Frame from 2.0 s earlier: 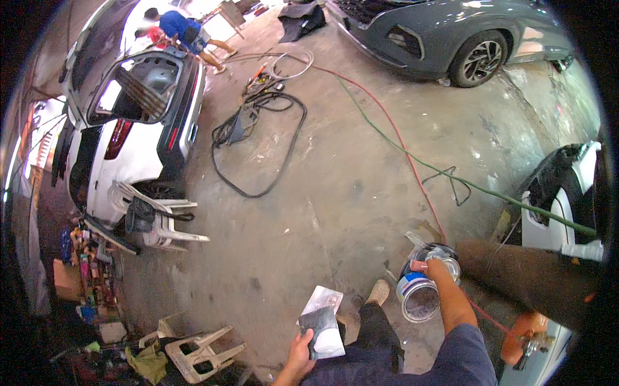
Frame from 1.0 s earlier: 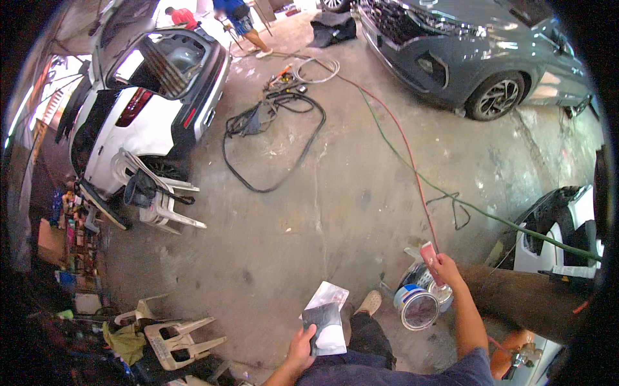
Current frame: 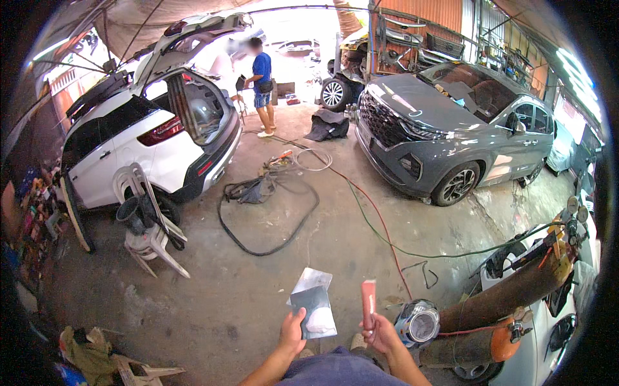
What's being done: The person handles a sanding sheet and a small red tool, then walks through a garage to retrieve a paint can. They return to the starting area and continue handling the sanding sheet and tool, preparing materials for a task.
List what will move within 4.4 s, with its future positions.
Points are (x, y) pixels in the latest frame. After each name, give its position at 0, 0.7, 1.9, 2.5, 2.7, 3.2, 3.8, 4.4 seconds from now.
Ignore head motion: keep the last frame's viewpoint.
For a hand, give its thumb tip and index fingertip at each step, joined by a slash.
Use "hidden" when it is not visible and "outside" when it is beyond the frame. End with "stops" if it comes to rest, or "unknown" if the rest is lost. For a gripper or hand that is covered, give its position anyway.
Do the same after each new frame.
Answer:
red hardener tube: (368, 304) (390, 290) (390, 298) (382, 313) (385, 315) (383, 327) (372, 345) (372, 347)
dark metal plate with body filler: (313, 313) (307, 311) (304, 318) (308, 321) (308, 323) (313, 324) (326, 331) (339, 333)
light silver metal spreader: (312, 281) (312, 278) (310, 282) (317, 285) (318, 286) (324, 288) (330, 294) (339, 295)
left hand: (302, 309)/(308, 304) (294, 306)/(302, 302) (291, 313)/(300, 308) (295, 316)/(302, 309) (296, 317)/(304, 310) (300, 318)/(308, 311) (317, 325)/(326, 322) (331, 328)/(339, 325)
right hand: (375, 313)/(366, 316) (378, 308)/(376, 305) (380, 310)/(381, 301) (382, 313)/(381, 310) (385, 314)/(385, 307) (386, 319)/(385, 310) (375, 325)/(367, 325) (361, 332)/(362, 333)

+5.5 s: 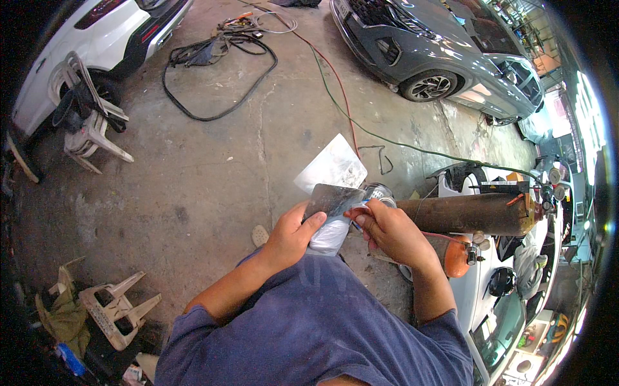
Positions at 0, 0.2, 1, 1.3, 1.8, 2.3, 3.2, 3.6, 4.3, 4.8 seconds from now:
red hardener tube: (359, 213) (360, 213) (363, 212) (419, 186) (421, 168) (377, 181) hidden hidden hidden hidden
dark metal plate with body filler: (332, 219) (333, 220) (333, 220) (326, 205) (333, 178) (331, 176) (357, 112) (357, 47) (371, 18) outside
light silver metal spreader: (332, 166) (333, 167) (338, 167) (337, 163) (337, 146) (325, 153) (350, 89) (353, 30) (372, 10) outside
left hand: (322, 213)/(328, 208) (323, 214)/(327, 210) (326, 214)/(330, 210) (319, 197)/(324, 192) (327, 171)/(325, 167) (327, 166)/(319, 168) (351, 106)/(352, 109) (351, 40)/(352, 45) (363, 10)/(366, 16) outside
right hand: (359, 218)/(362, 219) (361, 218)/(362, 218) (367, 215)/(373, 212) (421, 191)/(417, 185) (426, 167)/(425, 163) (377, 183)/(379, 185) (357, 181)/(356, 183) (362, 125)/(360, 131) (384, 13)/(375, 11) (388, 2)/outside

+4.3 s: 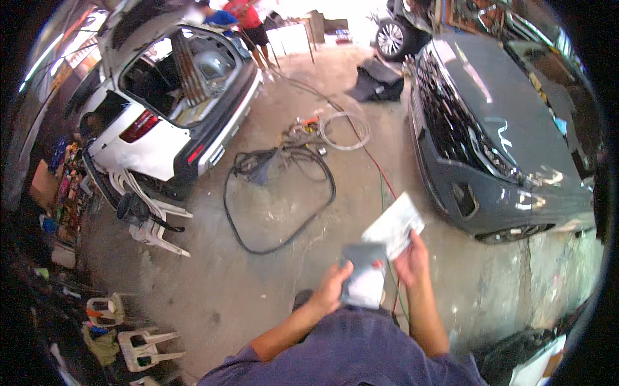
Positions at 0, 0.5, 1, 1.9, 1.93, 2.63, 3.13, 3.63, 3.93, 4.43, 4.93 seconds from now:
dark metal plate with body filler: (363, 275) (361, 222) (384, 218) (363, 221) (362, 219) (370, 203) (370, 212) (370, 207) (381, 208) (369, 203) (364, 213)
light silver metal spreader: (394, 226) (404, 206) (391, 242) (406, 237) (408, 232) (377, 235) (386, 237) (398, 224) (396, 224) (380, 244) (413, 233)
left hand: (349, 262)/(361, 261) (347, 215)/(354, 214) (375, 210)/(373, 212) (356, 212)/(359, 207) (354, 212)/(358, 206) (362, 202)/(363, 198) (363, 207)/(368, 201) (359, 203)/(365, 197) (373, 208)/(377, 208) (364, 200)/(371, 193) (355, 210)/(359, 201)
right hand: (412, 232)/(400, 223) (414, 225)/(402, 205) (385, 260)/(380, 244) (404, 251)/(397, 232) (406, 249)/(399, 229) (377, 255)/(365, 241) (388, 251)/(383, 230) (403, 249)/(389, 231) (396, 249)/(386, 233) (379, 262)/(371, 246) (408, 254)/(396, 236)

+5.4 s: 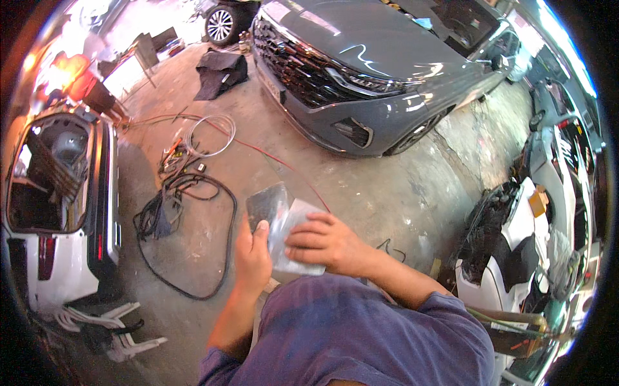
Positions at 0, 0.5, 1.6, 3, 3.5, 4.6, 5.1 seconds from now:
dark metal plate with body filler: (271, 217) (272, 211) (431, 160) (485, 129) (512, 144) (527, 118) (526, 123)
light silver metal spreader: (299, 237) (300, 251) (449, 238) (506, 174) (522, 179) (525, 130) (530, 132)
left hand: (262, 222)/(263, 209) (266, 217)/(271, 203) (428, 140)/(430, 148) (484, 120)/(484, 126) (512, 138)/(510, 140) (527, 116)/(525, 117) (525, 120)/(524, 121)
right hand: (311, 258)/(292, 253) (299, 277)/(288, 255) (446, 243)/(449, 238) (504, 175)/(505, 174) (522, 181)/(522, 180) (525, 133)/(524, 128) (529, 135)/(531, 128)

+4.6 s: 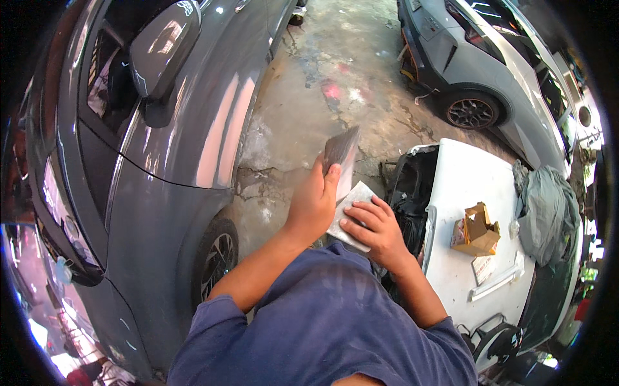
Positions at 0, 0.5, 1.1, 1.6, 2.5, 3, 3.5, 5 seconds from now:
dark metal plate with body filler: (341, 161) (360, 122) (393, 61) (388, 10) outside outside outside outside
light silver metal spreader: (354, 215) (391, 147) (425, 73) (397, 31) outside outside outside outside
left hand: (335, 166)/(335, 159) (354, 116)/(353, 113) (390, 56)/(389, 57) (386, 8)/(384, 12) outside outside outside outside
right hand: (355, 234)/(345, 221) (391, 157)/(387, 134) (429, 86)/(421, 73) (400, 39)/(392, 30) outside outside outside outside

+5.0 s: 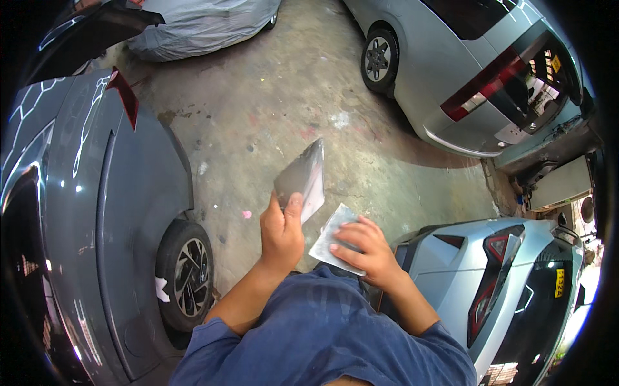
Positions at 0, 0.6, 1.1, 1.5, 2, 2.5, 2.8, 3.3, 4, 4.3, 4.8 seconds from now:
dark metal plate with body filler: (303, 182) (309, 90) (308, 46) (293, 18) outside outside outside outside outside outside outside
light silver metal spreader: (339, 239) (338, 112) (342, 42) (309, 2) outside outside outside outside outside outside outside
left hand: (296, 195)/(298, 187) (300, 85)/(301, 85) (300, 40)/(303, 44) (287, 13)/(291, 18) outside/(266, 0) outside outside outside outside outside outside
right hand: (345, 261)/(332, 250) (347, 127)/(335, 108) (345, 37)/(344, 38) outside outside outside outside outside outside outside outside

